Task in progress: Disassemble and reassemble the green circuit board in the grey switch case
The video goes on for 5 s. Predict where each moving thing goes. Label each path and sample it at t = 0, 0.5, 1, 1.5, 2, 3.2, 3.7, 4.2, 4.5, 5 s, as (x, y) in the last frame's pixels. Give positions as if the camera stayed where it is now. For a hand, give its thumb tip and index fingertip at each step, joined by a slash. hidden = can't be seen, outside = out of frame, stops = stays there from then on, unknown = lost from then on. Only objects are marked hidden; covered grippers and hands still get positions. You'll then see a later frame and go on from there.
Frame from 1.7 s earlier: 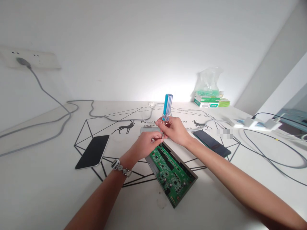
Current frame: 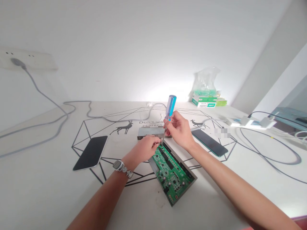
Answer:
blue-handled screwdriver: (169, 113) (168, 113) (168, 113) (168, 112) (169, 112) (166, 112) (163, 112) (167, 113) (167, 113) (162, 112)
left hand: (159, 144)/(159, 149) (165, 137)/(168, 139) (165, 137)/(168, 142) (165, 137)/(167, 142) (165, 137)/(167, 141) (167, 136)/(168, 135) (166, 138)/(165, 139) (167, 138)/(167, 140) (167, 138)/(166, 140) (160, 143)/(161, 146)
right hand: (164, 120)/(169, 123) (164, 120)/(167, 123) (162, 121)/(169, 121) (163, 120)/(169, 123) (164, 120)/(169, 124) (164, 124)/(165, 133) (163, 127)/(164, 125) (161, 128)/(163, 131) (162, 127)/(164, 126) (161, 131)/(162, 130)

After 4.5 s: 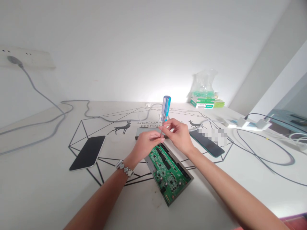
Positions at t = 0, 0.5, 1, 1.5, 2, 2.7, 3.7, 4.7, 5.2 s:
blue-handled screwdriver: (165, 114) (160, 113) (163, 113) (169, 111) (173, 112) (190, 127) (181, 115) (179, 114) (178, 114)
left hand: (165, 139)/(164, 141) (158, 144)/(159, 146) (158, 143)/(157, 150) (155, 145)/(151, 151) (160, 142)/(161, 142) (154, 145)/(156, 147) (160, 146)/(161, 149) stops
right hand: (160, 128)/(162, 127) (159, 131)/(160, 131) (160, 132)/(161, 135) (164, 134)/(163, 132) (167, 132)/(164, 130) (170, 137)/(177, 137) (168, 133)/(168, 128) (168, 133)/(167, 128) (166, 132)/(172, 135)

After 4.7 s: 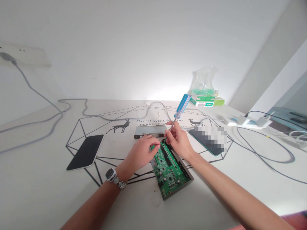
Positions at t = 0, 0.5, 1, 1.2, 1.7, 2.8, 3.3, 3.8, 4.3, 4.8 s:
blue-handled screwdriver: (178, 112) (177, 112) (167, 110) (170, 109) (189, 127) (193, 126) (193, 129) stops
left hand: (159, 145)/(160, 148) (159, 145)/(160, 148) (159, 146)/(160, 148) (158, 144)/(158, 148) (152, 145)/(154, 146) (159, 145)/(160, 148) (158, 142)/(159, 145) (159, 141)/(159, 143) (144, 138)/(144, 141) (142, 141)/(142, 144)
right hand: (167, 131)/(166, 126) (165, 131)/(171, 134) (163, 133)/(165, 136) (166, 132)/(165, 135) (172, 135)/(178, 134) (171, 134)/(176, 134) (171, 133)/(174, 135) (172, 132)/(174, 135) stops

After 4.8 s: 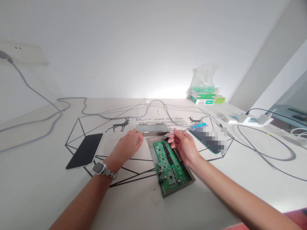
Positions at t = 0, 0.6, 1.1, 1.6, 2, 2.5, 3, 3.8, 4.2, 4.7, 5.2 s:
blue-handled screwdriver: (191, 128) (191, 127) (193, 126) (191, 124) (174, 130) (173, 135) (172, 128) stops
green circuit board: (170, 165) (170, 165) (170, 165) (170, 165) (170, 165) (170, 165) (159, 163) (156, 163) (159, 138) (160, 143) (163, 145)
grey metal switch case tray: (170, 167) (170, 167) (170, 167) (166, 165) (164, 163) (164, 163) (164, 164) (163, 166) (167, 171) stops
left hand: (142, 140)/(142, 143) (145, 140)/(145, 146) (147, 137)/(149, 138) (151, 139)/(155, 142) stops
right hand: (173, 130)/(175, 134) (172, 130)/(174, 134) (172, 129)/(174, 134) (168, 132)/(170, 135) (171, 142)/(178, 147) (176, 152)/(182, 156) (161, 156)/(166, 156) (158, 154)/(163, 159) (164, 141)/(166, 144) (162, 146)/(159, 143) (166, 146)/(158, 143)

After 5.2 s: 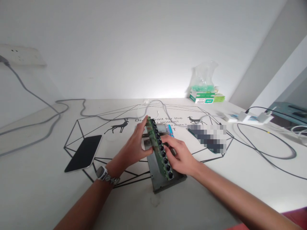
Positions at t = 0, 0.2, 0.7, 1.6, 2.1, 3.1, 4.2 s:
green circuit board: (159, 148) (160, 142) (159, 144) (156, 134) (155, 150) (165, 143) (152, 149)
left hand: (155, 147)/(148, 116) (150, 145)/(148, 116) (148, 144)/(143, 113) (137, 137)/(146, 120) (143, 139)/(149, 122) (144, 130)/(155, 125) (143, 125)/(162, 132)
right hand: (164, 148)/(157, 145) (169, 137)/(169, 145) (169, 141)/(178, 148) (167, 142)/(169, 146) (165, 146)/(163, 140) (172, 135)/(175, 125) (165, 143)/(165, 138)

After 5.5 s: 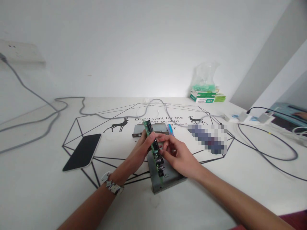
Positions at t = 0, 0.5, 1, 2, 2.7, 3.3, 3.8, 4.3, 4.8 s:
green circuit board: (155, 149) (160, 149) (161, 150) (160, 147) (160, 138) (156, 135) (159, 149) (171, 152) (169, 153)
right hand: (160, 150)/(158, 143) (162, 142)/(161, 141) (167, 148)/(160, 138) (168, 142)/(178, 150) (169, 138)/(174, 145) (168, 141)/(169, 142) (168, 146)/(167, 138) (163, 156)/(166, 146) (162, 153)/(169, 145)

